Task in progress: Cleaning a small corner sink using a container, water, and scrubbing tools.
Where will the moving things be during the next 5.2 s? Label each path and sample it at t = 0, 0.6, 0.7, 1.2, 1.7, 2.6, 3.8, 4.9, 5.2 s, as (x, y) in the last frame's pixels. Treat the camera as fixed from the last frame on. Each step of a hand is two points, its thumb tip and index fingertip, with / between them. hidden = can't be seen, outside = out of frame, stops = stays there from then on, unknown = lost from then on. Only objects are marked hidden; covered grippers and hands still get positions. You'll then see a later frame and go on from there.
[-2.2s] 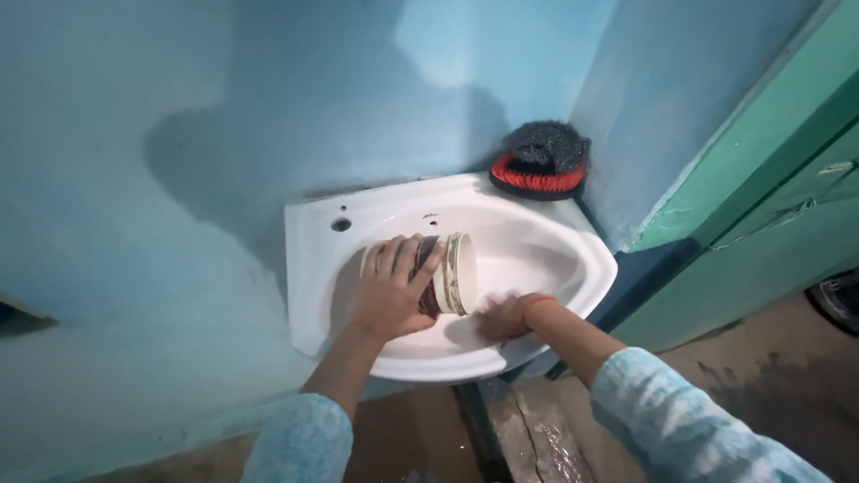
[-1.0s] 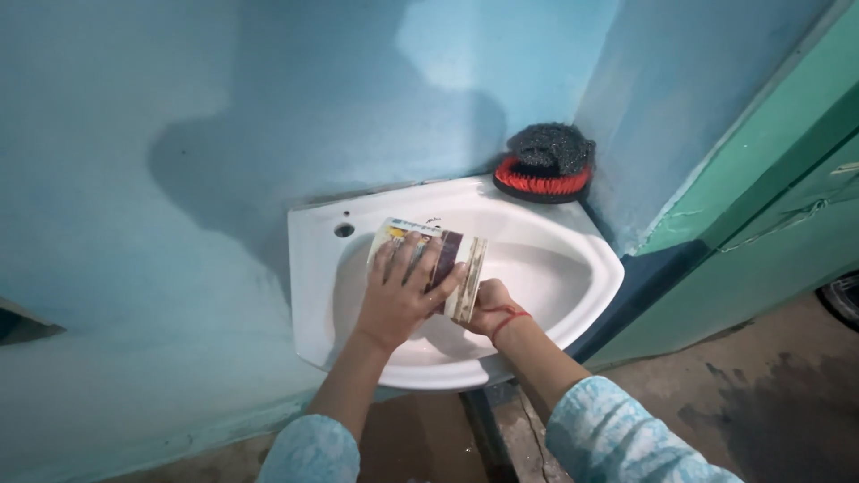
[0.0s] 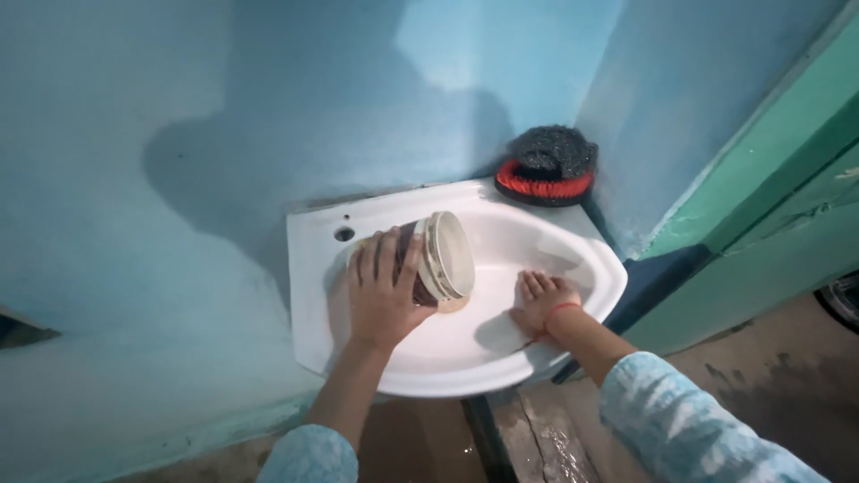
white plastic tub with maroon label: (417, 263) (425, 264) (428, 263) (414, 252) (415, 250) (428, 257) (432, 233) (417, 219) (417, 225)
left hand: (436, 300)/(418, 235) (441, 303)/(406, 232) (447, 303)/(398, 230) (442, 286)/(370, 223) (444, 286)/(375, 222) (442, 299)/(403, 227) (453, 268)/(395, 203) (445, 250)/(372, 195) (448, 257)/(373, 200)
right hand: (500, 321)/(509, 284) (473, 321)/(491, 289) (440, 339)/(459, 313) (468, 301)/(467, 272) (437, 372)/(418, 354) (507, 324)/(518, 296) (484, 290)/(490, 293) (466, 312)/(466, 301) (377, 361)/(368, 340)

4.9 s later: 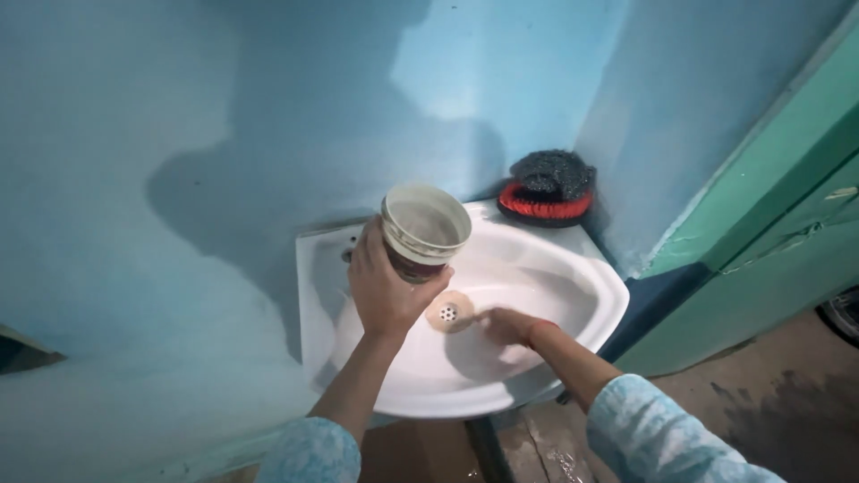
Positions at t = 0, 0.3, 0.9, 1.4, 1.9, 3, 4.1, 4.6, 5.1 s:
white plastic tub with maroon label: (420, 239) (420, 244) (419, 244) (429, 244) (424, 248) (426, 286) (429, 283) (430, 281) (429, 275)
left hand: (447, 268)/(378, 217) (449, 275)/(379, 221) (448, 278)/(381, 222) (455, 280)/(392, 219) (450, 279)/(390, 223) (450, 311)/(395, 241) stops
right hand: (468, 330)/(467, 320) (381, 379)/(372, 360) (443, 360)/(464, 328) (450, 336)/(444, 311) (479, 358)/(476, 328) (480, 363)/(493, 337) (472, 352)/(488, 317) (481, 331)/(497, 297) (478, 336)/(485, 306)

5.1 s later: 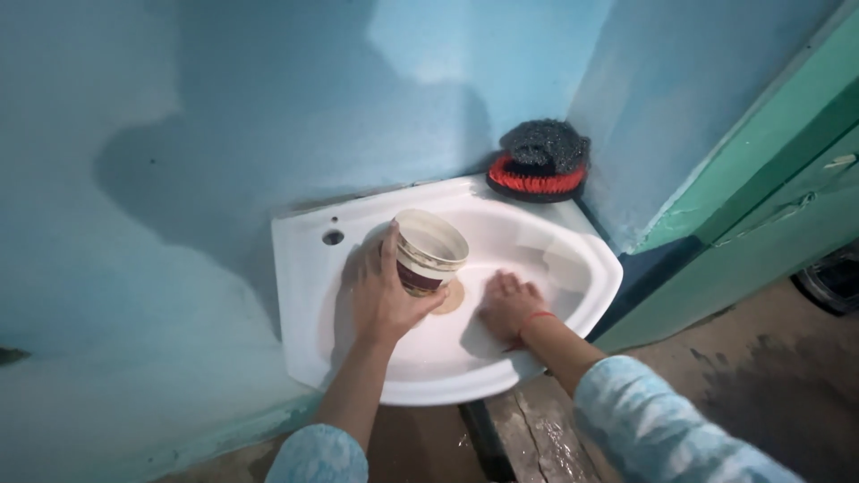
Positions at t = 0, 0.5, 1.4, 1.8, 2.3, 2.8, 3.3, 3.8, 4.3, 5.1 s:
left hand: (443, 295)/(392, 224) (443, 278)/(377, 224) (448, 289)/(386, 221) (442, 272)/(370, 218) (436, 285)/(365, 222) (439, 293)/(379, 219) (441, 293)/(381, 221) (441, 294)/(384, 221) (444, 297)/(390, 224) (443, 303)/(392, 227)
right hand: (475, 321)/(480, 289) (458, 331)/(484, 297) (433, 348)/(438, 319) (380, 372)/(369, 353) (476, 305)/(483, 274) (476, 333)/(493, 299) (478, 338)/(500, 301) (481, 338)/(493, 303) (504, 342)/(473, 311) (492, 318)/(471, 303)

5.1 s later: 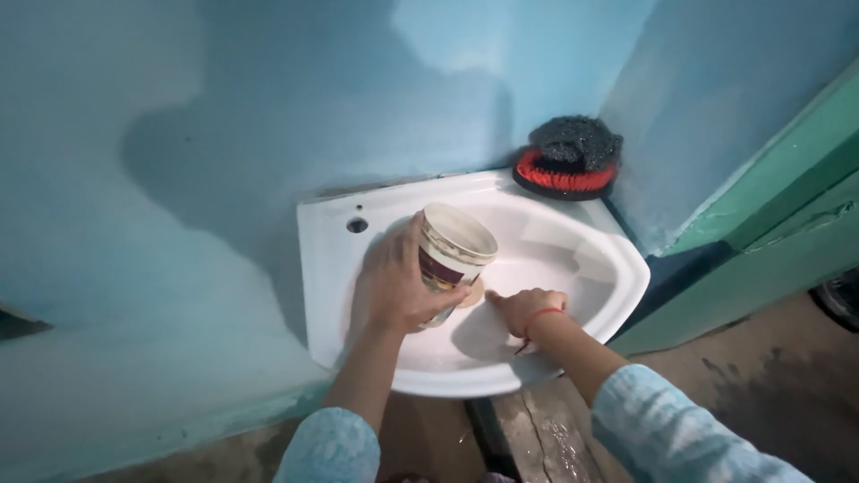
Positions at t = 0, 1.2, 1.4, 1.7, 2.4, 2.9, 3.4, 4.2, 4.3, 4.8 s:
right hand: (509, 310)/(488, 293) (505, 313)/(482, 291) (505, 311)/(482, 288) (505, 307)/(483, 284) (421, 357)/(412, 338) (474, 339)/(498, 307) (491, 323)/(502, 293) (449, 324)/(465, 286) (451, 324)/(460, 286) (450, 305)/(447, 286)

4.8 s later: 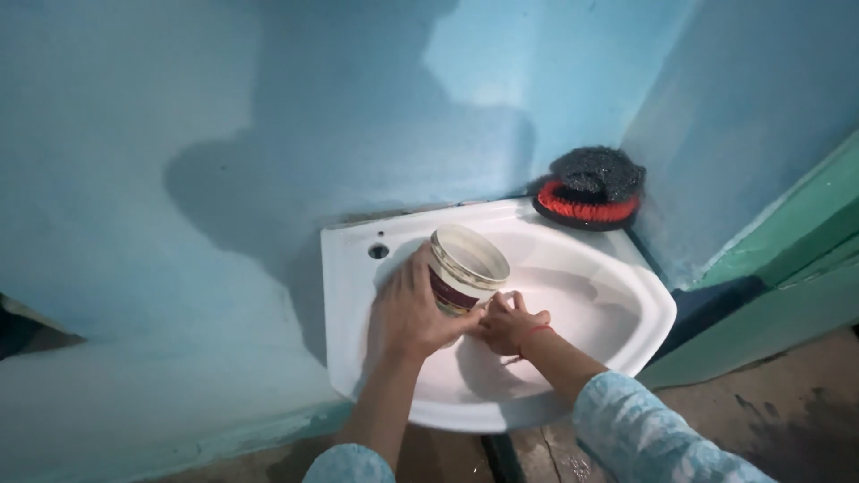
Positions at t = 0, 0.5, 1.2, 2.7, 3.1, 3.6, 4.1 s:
white plastic tub with maroon label: (458, 278) (460, 276) (459, 276) (453, 269) (458, 283) (480, 293) (481, 286)
left hand: (476, 311)/(425, 241) (478, 309)/(425, 241) (481, 311)/(431, 240) (482, 294)/(413, 230) (482, 318)/(422, 248) (488, 342)/(472, 264) (492, 342)/(513, 264)
right hand: (470, 334)/(467, 314) (476, 332)/(469, 318) (511, 359)/(539, 324) (417, 386)/(400, 370) (557, 364)/(555, 329) (503, 328)/(494, 332) (502, 305)/(500, 292)

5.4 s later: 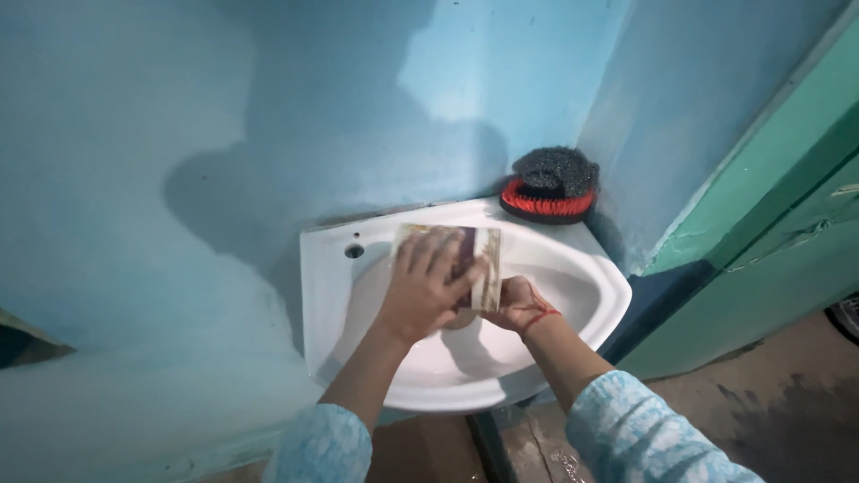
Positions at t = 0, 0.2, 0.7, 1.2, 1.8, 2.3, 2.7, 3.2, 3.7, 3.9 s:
white plastic tub with maroon label: (448, 266) (439, 249) (421, 220) (409, 215) (417, 225) (421, 242) (414, 235) (417, 232) stops
left hand: (467, 311)/(485, 260) (458, 291)/(428, 224) (451, 251)/(380, 198) (442, 243)/(369, 197) (447, 255)/(376, 204) (446, 276)/(384, 216) (442, 267)/(375, 211) stops
right hand: (493, 270)/(471, 260) (513, 275)/(516, 273) (415, 318)/(419, 325) (484, 333)/(485, 339) (442, 364)/(450, 341) (496, 337)/(517, 305) (411, 356)/(402, 337) (450, 311)/(468, 281) (425, 337)/(425, 310) (488, 320)/(495, 288)

